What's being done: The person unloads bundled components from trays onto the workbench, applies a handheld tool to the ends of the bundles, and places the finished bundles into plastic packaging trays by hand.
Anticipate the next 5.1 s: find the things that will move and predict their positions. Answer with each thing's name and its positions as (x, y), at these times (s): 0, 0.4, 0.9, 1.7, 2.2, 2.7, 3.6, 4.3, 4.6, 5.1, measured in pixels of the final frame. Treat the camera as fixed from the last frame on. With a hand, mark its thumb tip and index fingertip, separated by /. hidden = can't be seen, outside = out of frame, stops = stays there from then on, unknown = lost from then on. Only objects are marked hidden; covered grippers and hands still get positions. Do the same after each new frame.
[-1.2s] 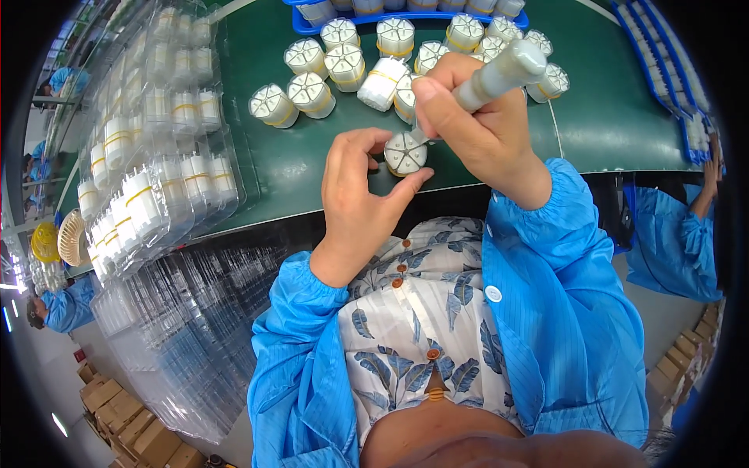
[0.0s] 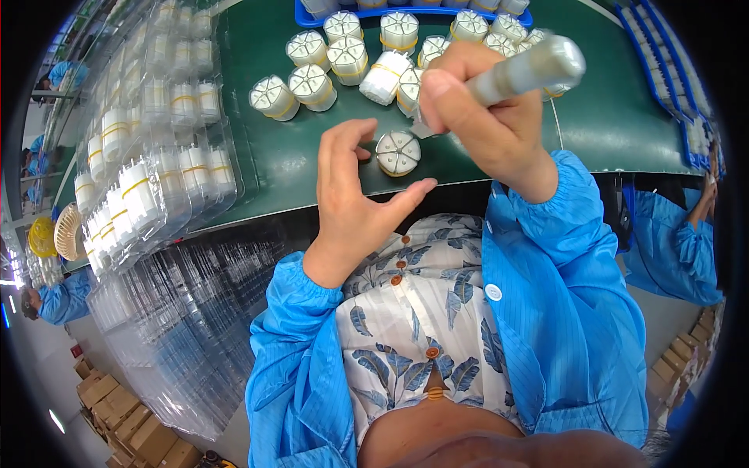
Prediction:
white syringe-like applicator tool: (503, 81) (464, 85) (468, 85) (503, 71) (465, 166) (495, 179) (526, 145) (481, 82) (475, 87) (492, 91)
white component bundle with yellow band: (398, 154) (398, 153) (397, 152) (392, 148) (355, 159) (65, 115) (134, 103) stops
white component bundle with yellow band: (274, 98) (274, 98) (274, 98) (274, 98) (274, 98) (274, 98) (327, 149) (393, 147) (395, 146) (398, 151)
left hand: (416, 173)/(383, 128) (409, 169)/(385, 131) (408, 172)/(388, 130) (397, 172)/(374, 125) (334, 184)/(337, 106) (80, 112)/(58, 112) (346, 154)/(310, 120) (418, 166)/(389, 122) (422, 168)/(384, 125) (421, 165)/(391, 125)
right hand: (428, 84)/(439, 106) (394, 103)/(412, 118) (400, 101)/(415, 114) (438, 77)/(439, 96) (407, 188)/(423, 170) (440, 181)/(449, 178) (455, 138)/(464, 138) (401, 89)/(416, 103) (399, 94)/(414, 108) (411, 92)/(426, 111)

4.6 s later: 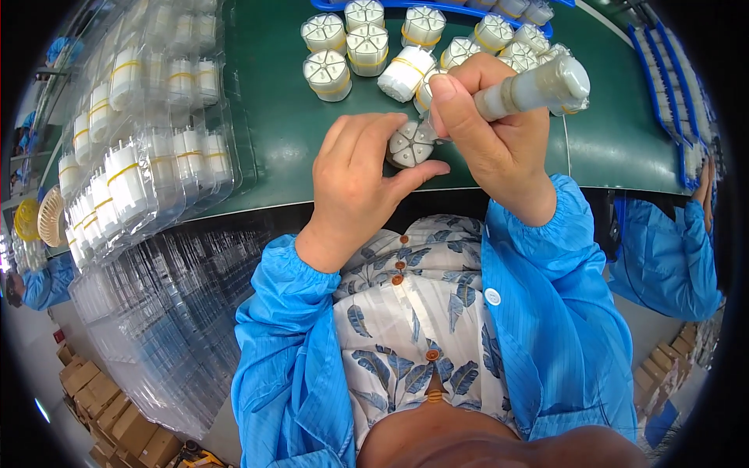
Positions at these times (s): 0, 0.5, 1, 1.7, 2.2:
white syringe-like applicator tool: (510, 96) (528, 103) (512, 95) (510, 88) (531, 89)
right hand: (431, 91)/(442, 108) (445, 92)/(455, 114) (433, 92)/(448, 111) (433, 79)/(451, 104) (445, 73)/(459, 102)

